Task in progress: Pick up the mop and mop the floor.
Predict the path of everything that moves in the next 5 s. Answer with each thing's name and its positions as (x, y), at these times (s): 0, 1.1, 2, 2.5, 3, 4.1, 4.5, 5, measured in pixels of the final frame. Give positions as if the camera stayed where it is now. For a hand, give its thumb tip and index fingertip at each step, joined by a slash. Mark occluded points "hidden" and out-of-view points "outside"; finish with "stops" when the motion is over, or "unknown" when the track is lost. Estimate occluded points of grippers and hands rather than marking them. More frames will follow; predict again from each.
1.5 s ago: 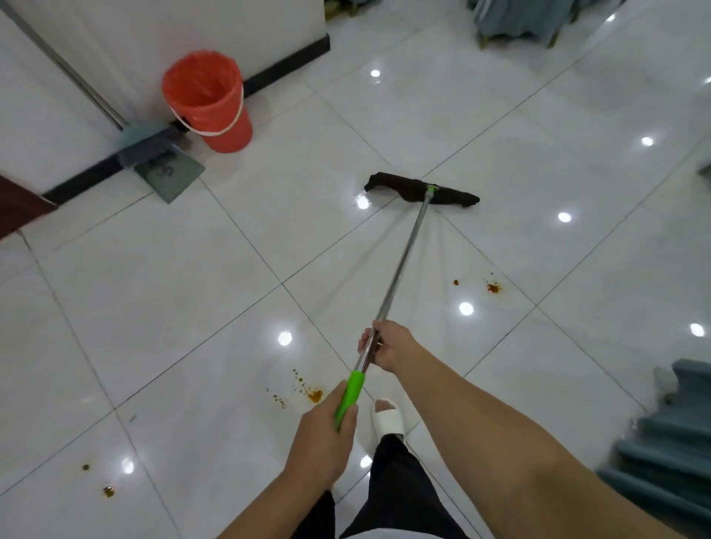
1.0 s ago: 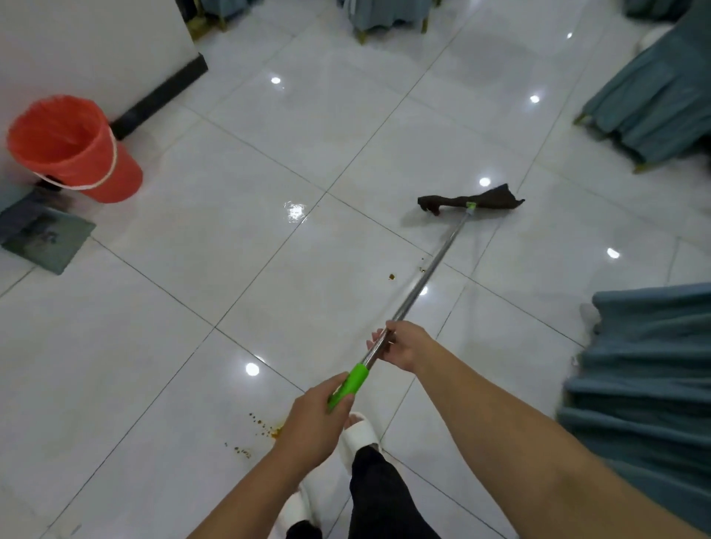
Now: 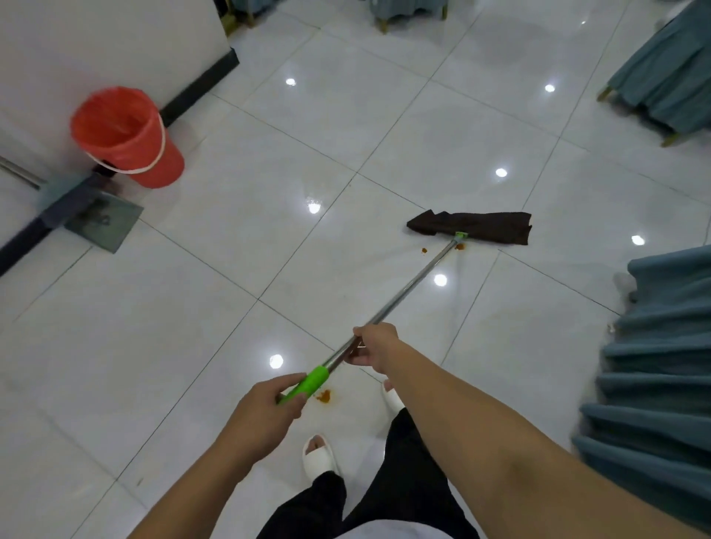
flat mop with green grip: (400, 296) (499, 282) (423, 251) (379, 309) (325, 429) (350, 365) (339, 397) (340, 374)
left hand: (306, 387)/(312, 370) (448, 331)/(454, 334) (413, 303)/(417, 287) (358, 372)/(371, 355) (280, 537)/(310, 492) (284, 448)/(318, 449) (292, 430)/(315, 424) (330, 415)/(342, 387)
right hand: (353, 335)/(356, 335) (487, 345)/(485, 346) (367, 326)/(392, 314) (291, 443)/(311, 421) outside outside/(261, 533) (281, 495)/(282, 500) (275, 458)/(273, 467)

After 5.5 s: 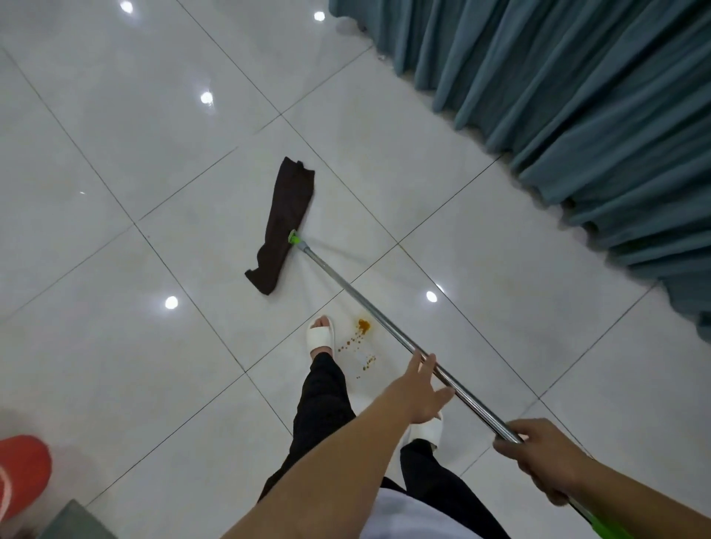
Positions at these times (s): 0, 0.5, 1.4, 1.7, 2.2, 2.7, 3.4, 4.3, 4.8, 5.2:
flat mop with green grip: (380, 318) (294, 259) (349, 295) (317, 270) (281, 237) (390, 330) (390, 402) outside outside outside
left hand: (451, 389)/(431, 355) (334, 278)/(312, 270) (422, 370)/(404, 341) (348, 305)/(336, 285) (314, 261)/(297, 256) (425, 347)/(402, 341) (419, 419)/(397, 397) outside outside outside
right hand: (498, 445)/(499, 451) (341, 313)/(346, 319) (449, 411)/(439, 411) (363, 333)/(369, 339) (334, 318)/(328, 310) (495, 447)/(477, 433) outside/(464, 524) outside outside outside

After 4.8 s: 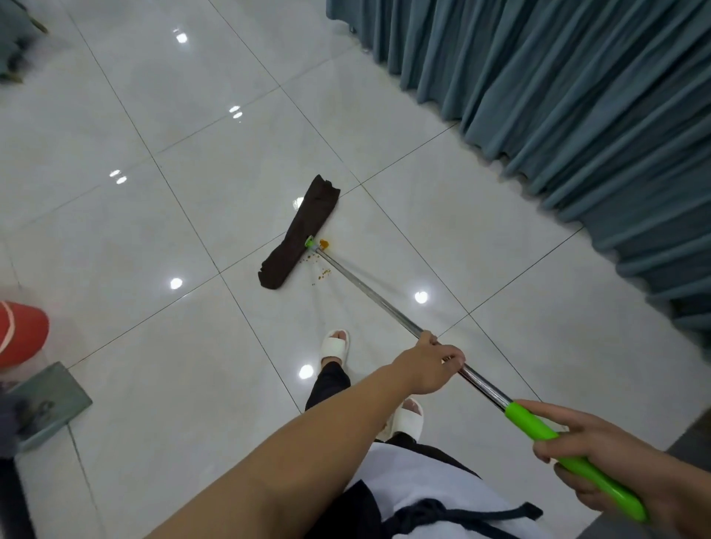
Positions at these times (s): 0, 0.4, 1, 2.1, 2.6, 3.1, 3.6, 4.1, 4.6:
flat mop with green grip: (391, 310) (324, 268) (295, 240) (460, 384) (404, 415) outside outside (291, 499) outside
left hand: (460, 361)/(462, 363) (362, 299)/(366, 299) (333, 270)/(339, 269) (507, 424)/(498, 406) (406, 452)/(431, 424) outside outside outside/(323, 515) outside
right hand: (539, 452)/(511, 404) (390, 353)/(381, 331) (357, 314)/(347, 299) (616, 532)/(577, 480) outside/(472, 506) outside outside outside outside

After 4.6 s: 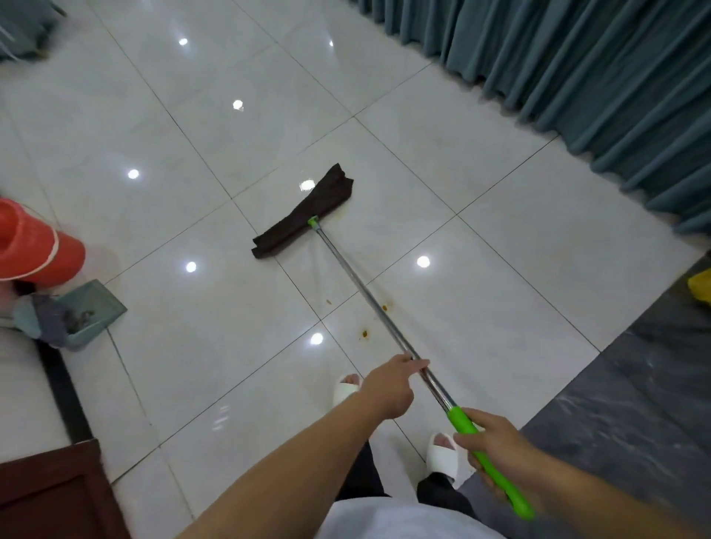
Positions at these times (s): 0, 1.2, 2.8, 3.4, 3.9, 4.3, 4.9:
flat mop with green grip: (373, 302) (344, 291) (357, 340) (457, 403) (395, 392) (322, 333) (438, 400)
left hand: (396, 386)/(425, 355) (353, 355)/(384, 329) (386, 362)/(382, 349) (507, 447)/(478, 418) (420, 416)/(401, 393) (346, 353)/(337, 341) (464, 419)/(439, 398)
right hand: (457, 440)/(445, 418) (404, 381)/(401, 374) (454, 449)/(445, 425) unknown

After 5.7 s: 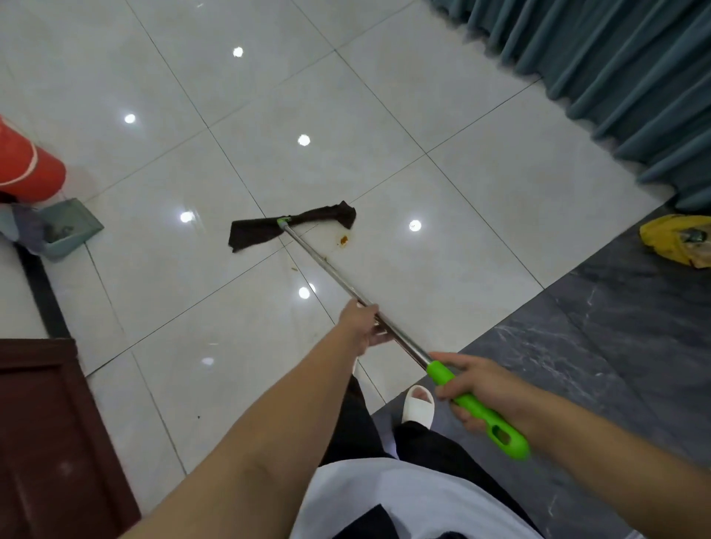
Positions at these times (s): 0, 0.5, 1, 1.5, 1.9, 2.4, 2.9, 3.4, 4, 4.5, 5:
flat mop with green grip: (350, 289) (370, 305) (404, 345) (370, 333) (434, 386) (451, 387) (376, 317) (431, 351) (360, 271) (419, 346) (407, 338)
left hand: (379, 308)/(371, 299) (420, 338)/(404, 345) (450, 380)/(434, 393) (393, 353)/(387, 349) (440, 411)/(427, 390) (481, 432)/(461, 412) (398, 335)/(374, 324) (468, 413)/(455, 379) (379, 309)/(382, 287) (459, 412)/(472, 399) (451, 379)/(450, 372)
right hand: (439, 398)/(421, 358) (501, 463)/(468, 401) (560, 536)/(524, 455) (428, 418)/(420, 397) (542, 515)/(522, 476) outside/(555, 500) (437, 411)/(427, 385) (538, 536)/(528, 484) (405, 338)/(402, 318) (525, 493)/(506, 452) (489, 448)/(463, 425)

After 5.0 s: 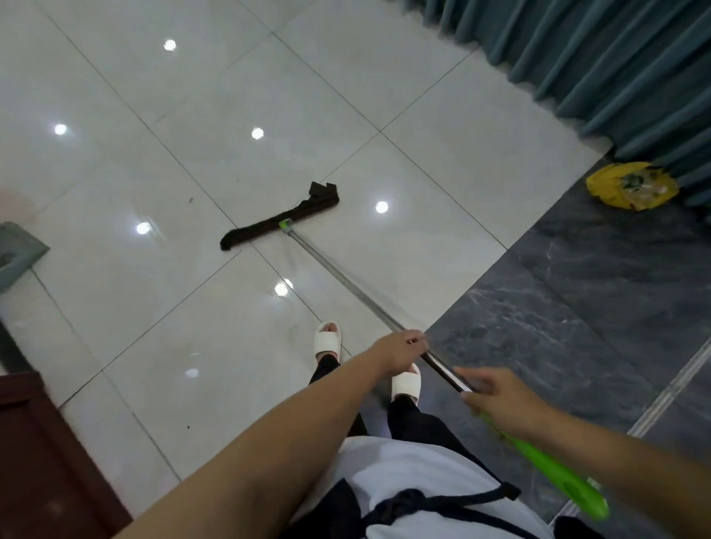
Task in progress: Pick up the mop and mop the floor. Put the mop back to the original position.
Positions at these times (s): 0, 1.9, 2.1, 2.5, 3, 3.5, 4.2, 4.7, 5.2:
flat mop with green grip: (378, 310) (386, 268) (364, 257) (272, 215) (246, 224) (258, 237) (134, 189) (27, 187) outside
left hand: (425, 342)/(424, 336) (425, 302)/(431, 277) (411, 298)/(413, 272) (302, 273)/(307, 242) (270, 263)/(269, 226) (304, 292)/(313, 249) (184, 214)/(173, 200) (66, 240)/(51, 240) outside

